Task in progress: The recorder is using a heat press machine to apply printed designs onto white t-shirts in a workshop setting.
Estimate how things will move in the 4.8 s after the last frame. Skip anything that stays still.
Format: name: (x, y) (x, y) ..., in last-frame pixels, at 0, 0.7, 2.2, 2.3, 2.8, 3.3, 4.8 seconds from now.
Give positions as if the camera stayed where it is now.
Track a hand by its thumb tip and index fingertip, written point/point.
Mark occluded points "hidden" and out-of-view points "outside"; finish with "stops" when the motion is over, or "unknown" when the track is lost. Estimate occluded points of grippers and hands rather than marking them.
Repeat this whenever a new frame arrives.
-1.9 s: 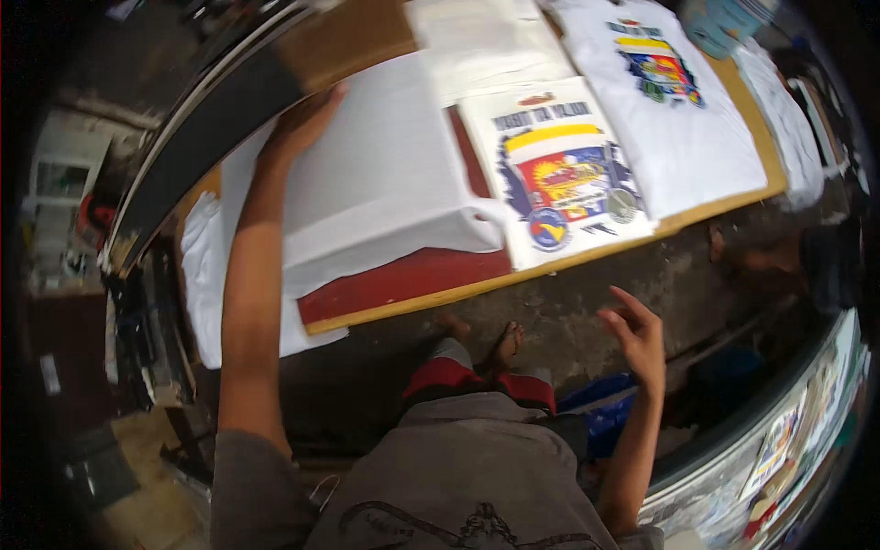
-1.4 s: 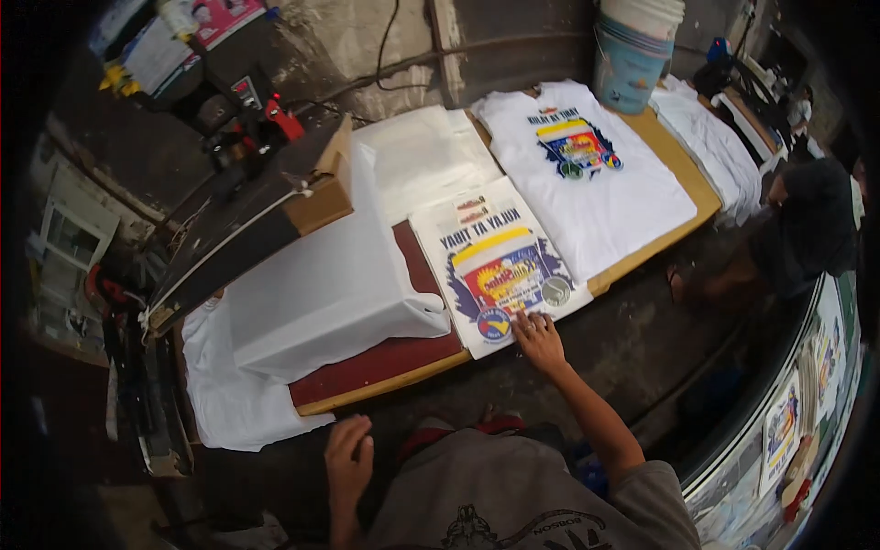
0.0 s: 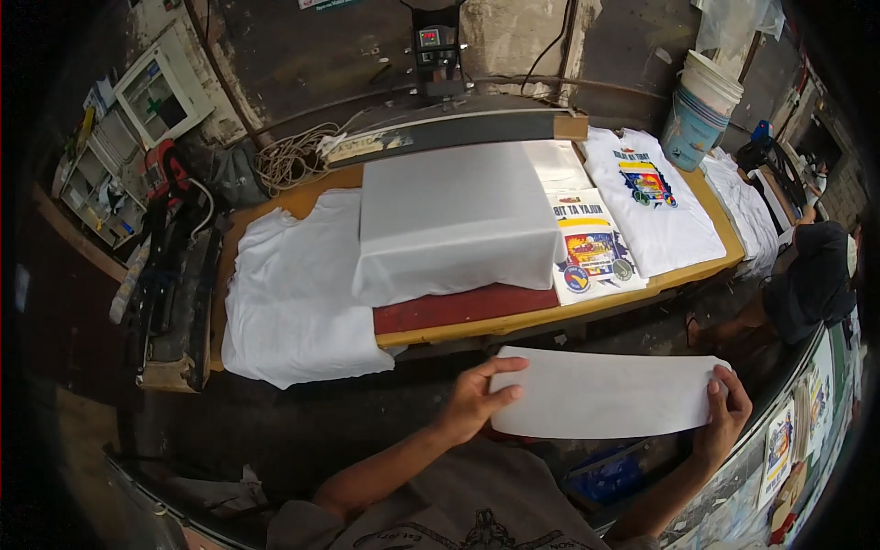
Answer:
printed transfer paper sheet: (605, 395) (473, 221) (449, 195) (455, 194) (455, 195) (454, 192) (449, 199)
left hand: (519, 394)/(523, 363) (372, 243)/(366, 214) (457, 268)/(460, 232) (456, 272)/(457, 236) (454, 276)/(452, 240) (439, 274)/(431, 236) (394, 331)/(376, 300)
right hand: (708, 384)/(716, 367) (577, 216)/(575, 193) (515, 241)/(517, 212) (512, 256)/(513, 222) (502, 260)/(504, 228) (511, 257)/(518, 223) (600, 168)/(607, 145)

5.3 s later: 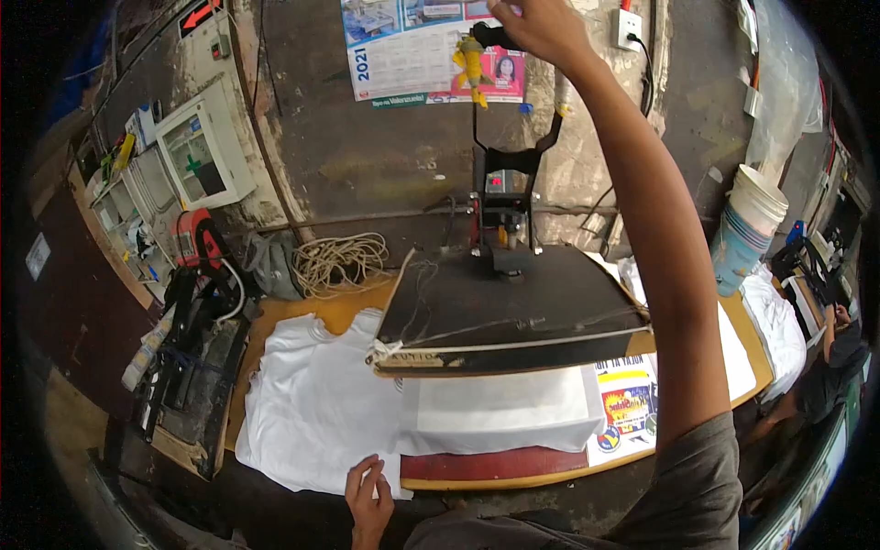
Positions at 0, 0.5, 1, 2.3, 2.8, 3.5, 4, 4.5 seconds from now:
black heat press lid with lever handle: (506, 296) (499, 325) (503, 332) (459, 318) (463, 319) (465, 324) stops
left hand: (379, 477)/(381, 465) (500, 334)/(507, 289) (541, 382)/(550, 357) (486, 339)/(472, 343) (476, 336)/(456, 343) (472, 330)/(458, 333) stops
right hand: (498, 20)/(507, 17) (496, 341)/(524, 315) (488, 388)/(486, 372) outside outside outside (737, 549)/outside outside

